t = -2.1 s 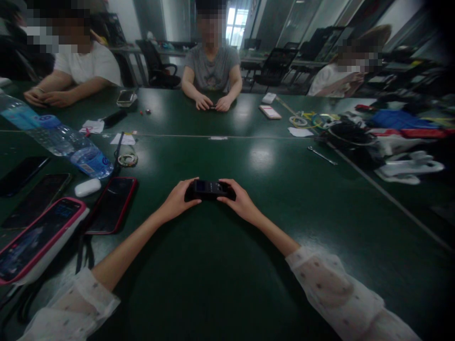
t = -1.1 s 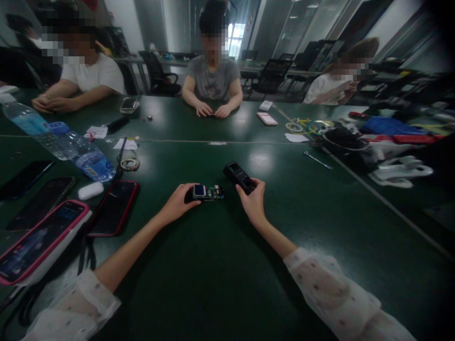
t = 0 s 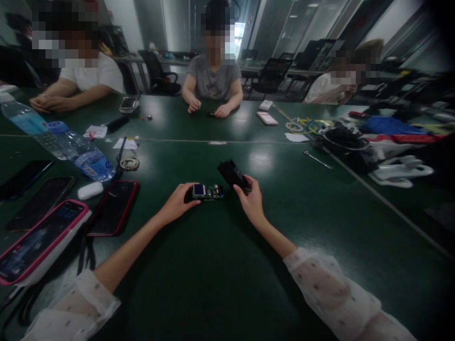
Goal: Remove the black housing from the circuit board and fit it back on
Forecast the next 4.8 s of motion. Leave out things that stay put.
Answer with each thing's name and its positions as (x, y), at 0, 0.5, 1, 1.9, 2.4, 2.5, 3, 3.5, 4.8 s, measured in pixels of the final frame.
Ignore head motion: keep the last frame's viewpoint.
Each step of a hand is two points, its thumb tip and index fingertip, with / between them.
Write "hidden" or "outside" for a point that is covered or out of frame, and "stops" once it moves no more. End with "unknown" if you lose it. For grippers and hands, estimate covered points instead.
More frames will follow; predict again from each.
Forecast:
black plastic housing: (235, 177) (221, 181) (213, 190) (209, 195) (209, 198) stops
left hand: (199, 201)/(199, 185) (198, 202)/(198, 184) (198, 201)/(197, 182) (198, 195)/(197, 181) (200, 199)/(200, 184) (200, 199)/(200, 185) (199, 198)/(201, 186) (198, 195)/(201, 187) (196, 192)/(202, 189)
right hand: (237, 186)/(245, 175) (227, 193)/(231, 177) (224, 198)/(222, 181) (220, 204)/(218, 188) (219, 206)/(217, 187) (219, 207)/(217, 188) (219, 208)/(216, 191) stops

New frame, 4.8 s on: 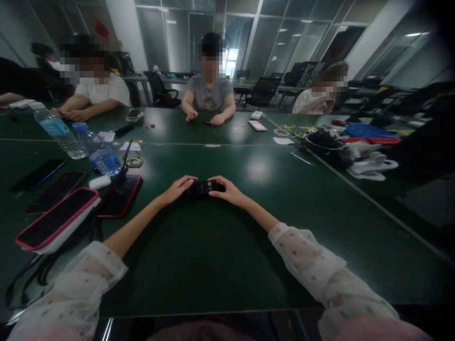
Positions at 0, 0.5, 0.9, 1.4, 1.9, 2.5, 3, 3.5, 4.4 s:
black plastic housing: (204, 188) (204, 188) (204, 188) (203, 184) (206, 184) (212, 177) (239, 166) (240, 170) (240, 172)
left hand: (193, 180)/(198, 180) (193, 181)/(198, 181) (198, 197)/(198, 183) (198, 194)/(197, 181) (197, 193)/(197, 175) stops
right hand: (212, 195)/(210, 181) (212, 193)/(210, 181) (212, 193)/(210, 181) (213, 189)/(211, 174) (212, 191)/(211, 178) (218, 184)/(220, 172) (237, 173)/(248, 166) (239, 176)/(250, 172) (238, 178)/(249, 170)

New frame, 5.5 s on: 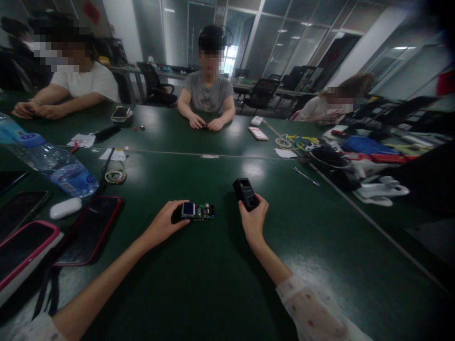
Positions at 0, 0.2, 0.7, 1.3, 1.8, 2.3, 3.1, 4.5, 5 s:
black plastic housing: (246, 194) (247, 194) (249, 193) (218, 200) (209, 207) (205, 208) (200, 211) (197, 220) (197, 219)
left hand: (186, 221)/(188, 203) (186, 220)/(188, 203) (187, 220)/(189, 203) (187, 220)/(189, 202) (187, 220)/(189, 202) (187, 222)/(186, 200) (189, 226)/(185, 194) (188, 220)/(191, 204) (188, 221)/(191, 205)
right hand: (243, 202)/(254, 195) (243, 201)/(257, 195) (245, 199)/(257, 195) (224, 210)/(226, 195) (216, 217)/(217, 200) (212, 217)/(212, 199) (207, 220)/(205, 203) (204, 227)/(203, 209) (204, 226)/(203, 211)

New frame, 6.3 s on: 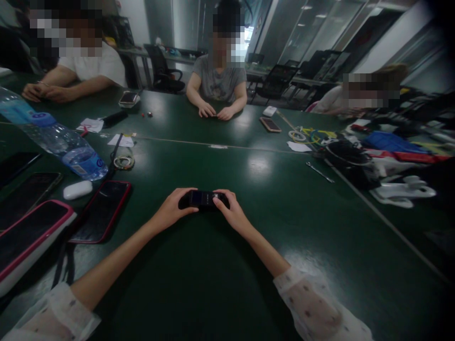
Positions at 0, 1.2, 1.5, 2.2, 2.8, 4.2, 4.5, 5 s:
black plastic housing: (205, 199) (210, 198) (217, 196) (260, 188) (251, 185) (212, 195) (209, 197) (207, 204)
right hand: (216, 199)/(214, 193) (212, 207)/(218, 192) (218, 204)/(226, 189) (260, 195)/(271, 190) (254, 195)/(262, 185) (222, 204)/(220, 188) (221, 205)/(217, 189) (218, 213)/(215, 195)

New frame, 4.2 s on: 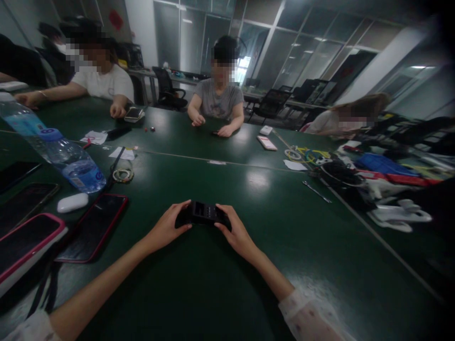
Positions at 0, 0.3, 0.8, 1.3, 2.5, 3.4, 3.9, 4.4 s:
black plastic housing: (209, 213) (206, 215) (203, 223) (205, 225) (204, 222) (207, 216) (211, 213) (242, 199)
left hand: (190, 225)/(192, 201) (193, 229)/(191, 200) (191, 220)/(194, 208) (193, 229)/(195, 208) (196, 235)/(196, 209) (192, 226)/(193, 203) stops
right hand: (219, 223)/(217, 206) (218, 224)/(214, 207) (214, 233)/(212, 214) (214, 238)/(211, 216) (213, 233)/(211, 213) (214, 228)/(214, 209) (217, 224)/(221, 207) (242, 213)/(255, 203)

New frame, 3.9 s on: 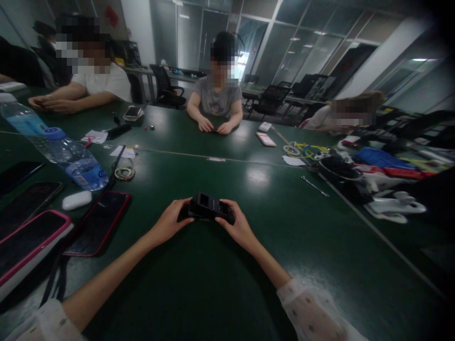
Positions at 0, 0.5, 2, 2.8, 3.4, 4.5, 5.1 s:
black plastic housing: (212, 207) (242, 194) (260, 198) (222, 201) (209, 206) (204, 218) (205, 220)
left hand: (192, 219)/(193, 200) (191, 219)/(194, 201) (191, 218)/(194, 201) (192, 218)/(194, 201) (192, 218)/(192, 198) (197, 225)/(196, 202) (197, 228)/(198, 205)
right hand: (218, 218)/(221, 201) (242, 207)/(255, 197) (260, 204)/(270, 198) (229, 213)/(232, 198) (219, 214)/(219, 198) (213, 228)/(211, 207) (213, 231)/(211, 210)

